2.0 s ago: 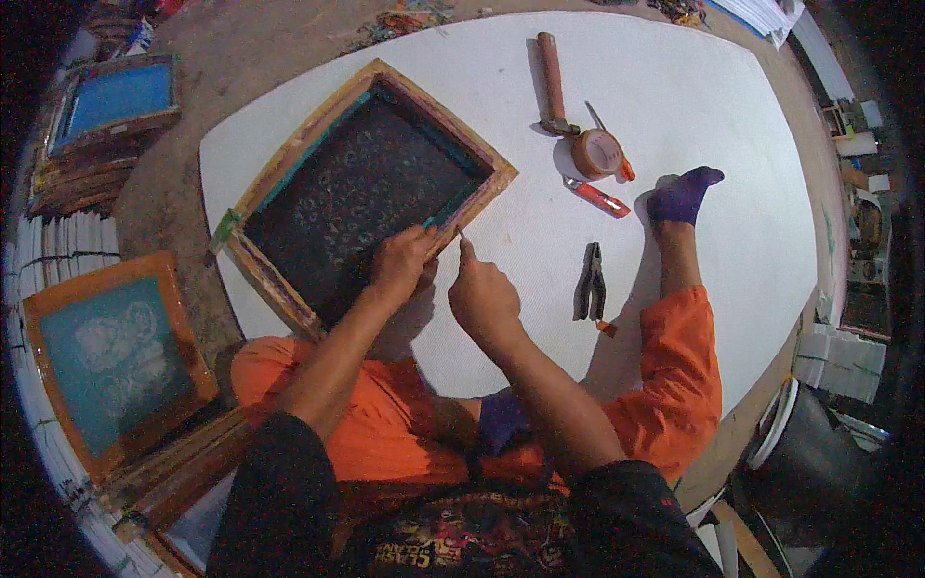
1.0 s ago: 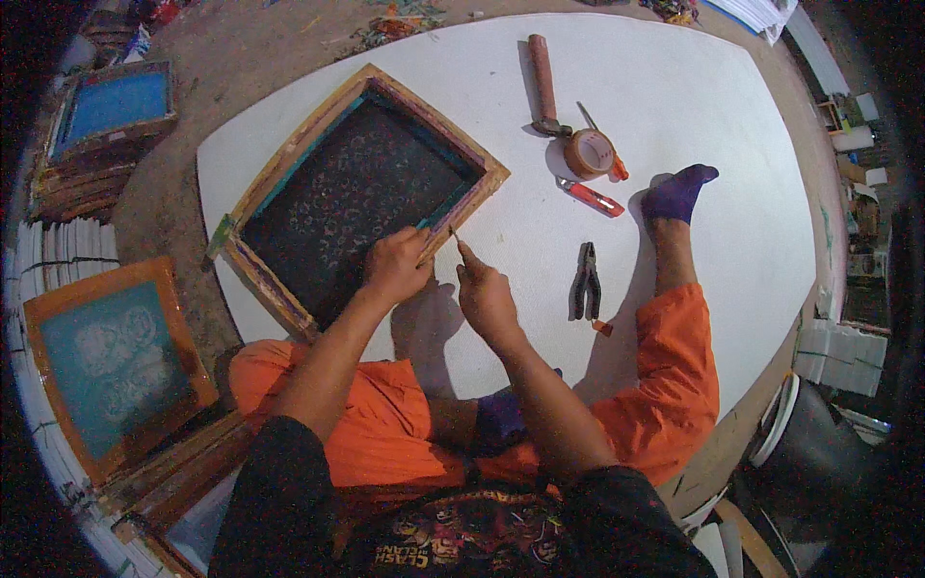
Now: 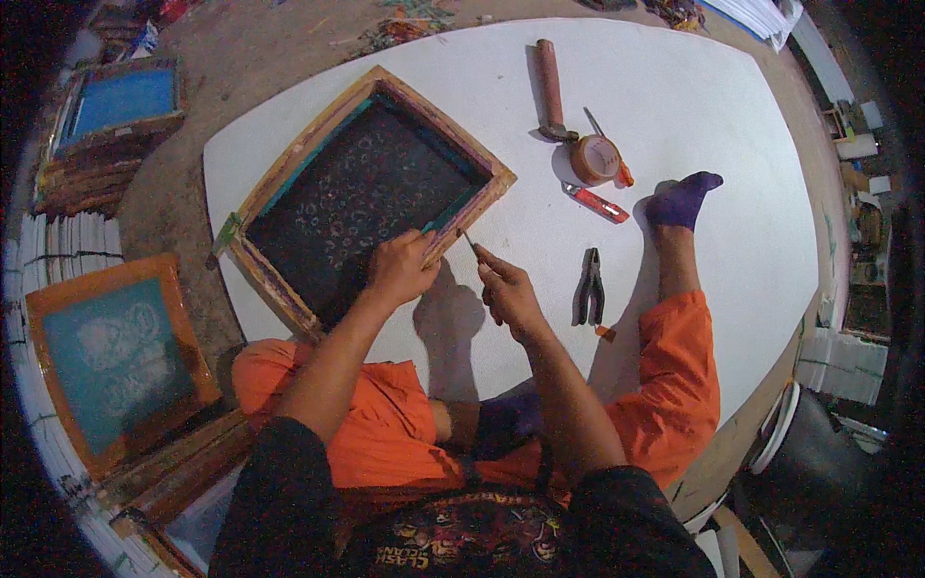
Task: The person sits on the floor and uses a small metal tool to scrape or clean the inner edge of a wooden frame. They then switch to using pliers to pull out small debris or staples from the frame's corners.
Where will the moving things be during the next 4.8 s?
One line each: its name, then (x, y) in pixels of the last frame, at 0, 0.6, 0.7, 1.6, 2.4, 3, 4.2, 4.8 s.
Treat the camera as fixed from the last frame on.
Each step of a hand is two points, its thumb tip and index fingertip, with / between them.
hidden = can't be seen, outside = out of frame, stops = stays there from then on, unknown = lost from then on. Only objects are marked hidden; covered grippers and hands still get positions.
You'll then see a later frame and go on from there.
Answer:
small screwdriver-like metal tool: (476, 250) (473, 252) (470, 251) (465, 251) (471, 254) (475, 241) (472, 240) (499, 224)
right hand: (480, 268)/(474, 251) (480, 280)/(476, 252) (479, 281)/(476, 253) (468, 288)/(471, 261) (482, 264)/(470, 252) (480, 269)/(477, 240) (473, 258)/(471, 244) (499, 251)/(498, 222)

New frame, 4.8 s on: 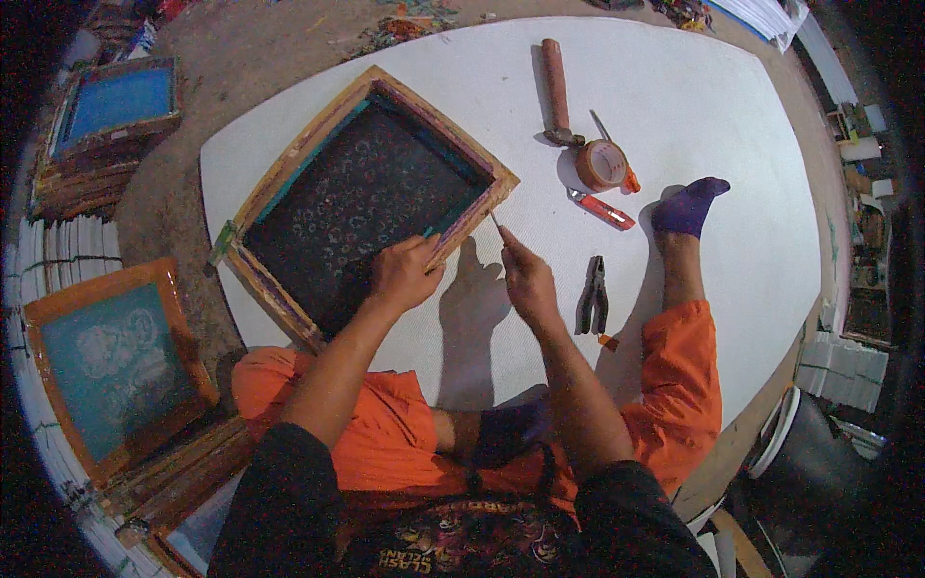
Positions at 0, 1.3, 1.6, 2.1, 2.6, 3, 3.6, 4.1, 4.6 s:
small screwdriver-like metal tool: (502, 231) (484, 259) (482, 254) (479, 252) (477, 251) (476, 252) (477, 254) (488, 243) (486, 243)
right hand: (501, 258)/(501, 229) (492, 287)/(489, 258) (490, 283)/(488, 257) (493, 281)/(485, 254) (483, 281)/(481, 253) (474, 284)/(476, 247) (481, 272)/(477, 251) (494, 272)/(492, 242) (492, 266)/(488, 242)

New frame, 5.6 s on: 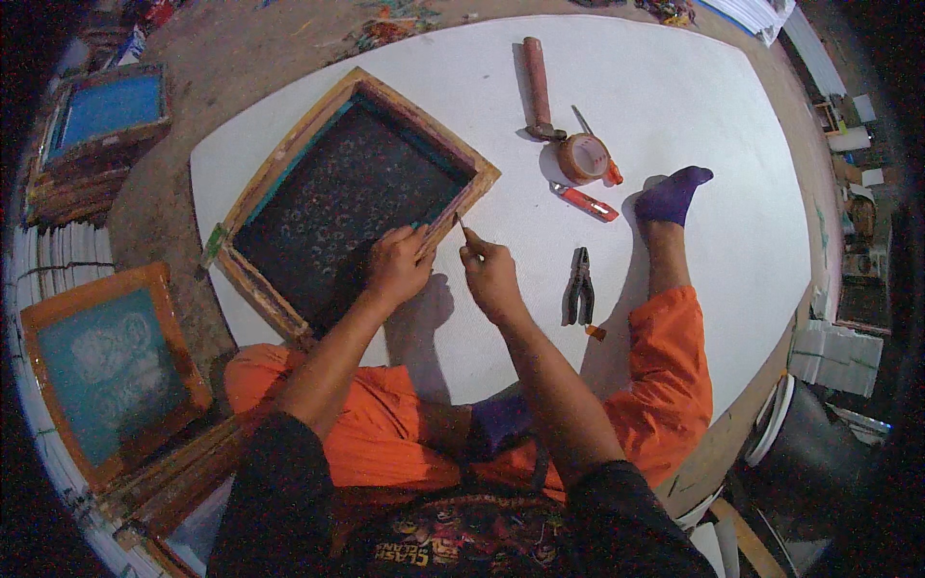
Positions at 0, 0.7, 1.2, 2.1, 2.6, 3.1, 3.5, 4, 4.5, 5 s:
wooden screen frame with black mesh: (350, 202) (349, 206) (348, 206) (348, 208) (349, 206) (348, 206) (345, 203) (327, 195) (328, 204) (339, 204)
small screwdriver-like metal tool: (467, 233) (470, 240) (468, 242) (462, 239) (463, 241) (465, 246) (505, 214) (467, 159) (470, 227) (464, 241)
left hand: (430, 252)/(423, 225) (429, 252)/(421, 225) (433, 254)/(420, 226) (430, 253)/(422, 227) (428, 252)/(420, 228) (426, 257)/(418, 229) (420, 262)/(415, 240) (398, 263)/(397, 247) (407, 258)/(389, 245) (413, 247)/(389, 241)
right hand: (462, 245)/(469, 221) (480, 238)/(461, 233) (473, 268)/(471, 243) (462, 266)/(461, 238) (470, 269)/(471, 241) (477, 250)/(458, 242) (491, 222)/(493, 215) (460, 169)/(462, 163) (466, 250)/(470, 225) (468, 270)/(469, 244)

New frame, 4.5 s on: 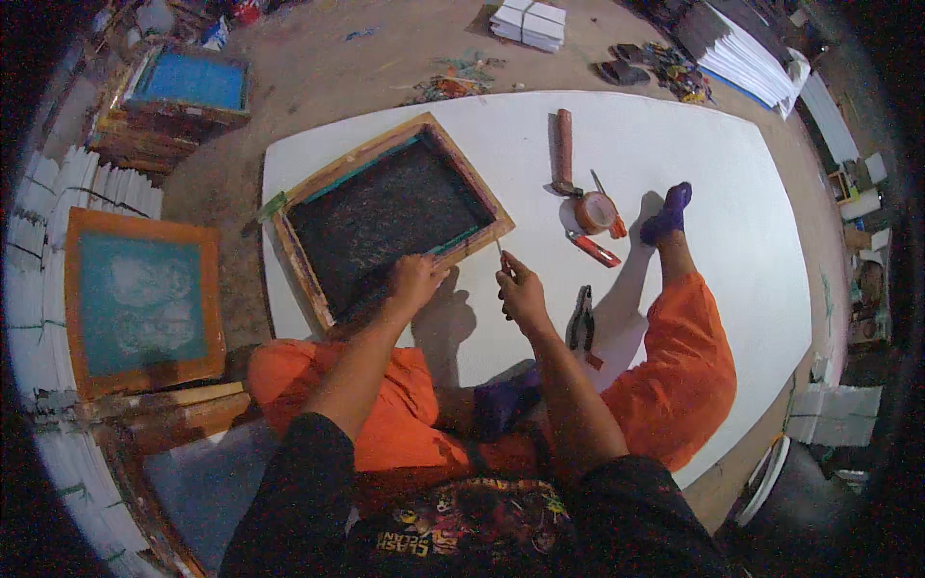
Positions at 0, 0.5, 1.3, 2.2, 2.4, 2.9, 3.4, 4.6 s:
small screwdriver-like metal tool: (503, 259) (496, 271) (492, 269) (487, 265) (491, 267) (485, 268) (487, 268) (490, 275)
left hand: (445, 279)/(431, 266) (451, 271)/(431, 263) (466, 275)/(451, 258) (459, 273)/(453, 262) (460, 267)/(461, 262) (457, 269)/(457, 259) stops
right hand: (497, 276)/(503, 259) (495, 294)/(499, 274) (492, 291)/(492, 271) (484, 286)/(489, 269) (488, 281)/(490, 265) (480, 292)/(491, 268) (490, 291)/(498, 271) (492, 297)/(492, 276)

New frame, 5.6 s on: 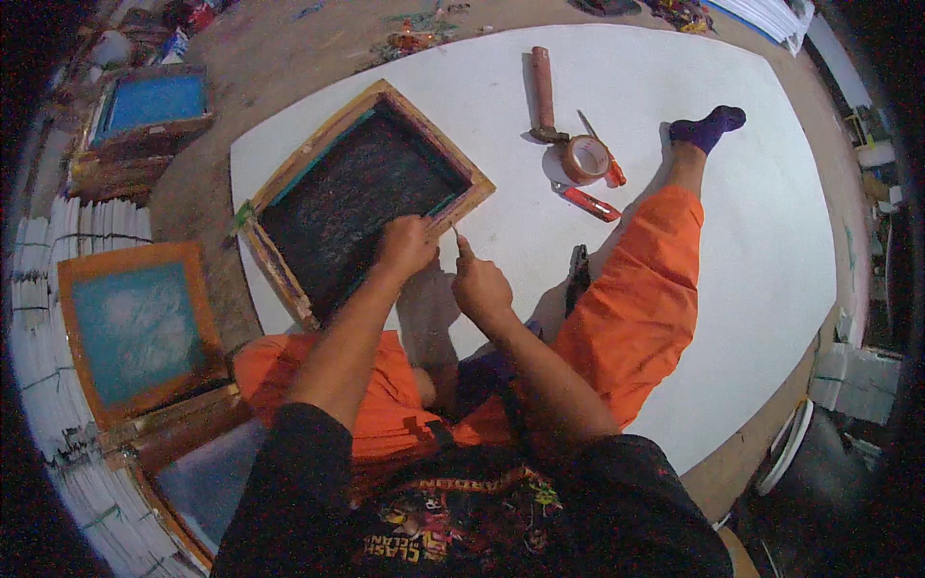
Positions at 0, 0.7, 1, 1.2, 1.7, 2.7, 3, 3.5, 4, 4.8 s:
right hand: (461, 268)/(462, 242) (457, 262)/(463, 239) (470, 248)/(456, 239) (476, 248)/(474, 224) (475, 260)/(473, 237) (473, 258)/(472, 235) (473, 257)/(470, 234) (468, 253)/(470, 237) (470, 262)/(466, 240) (469, 245)/(466, 222)

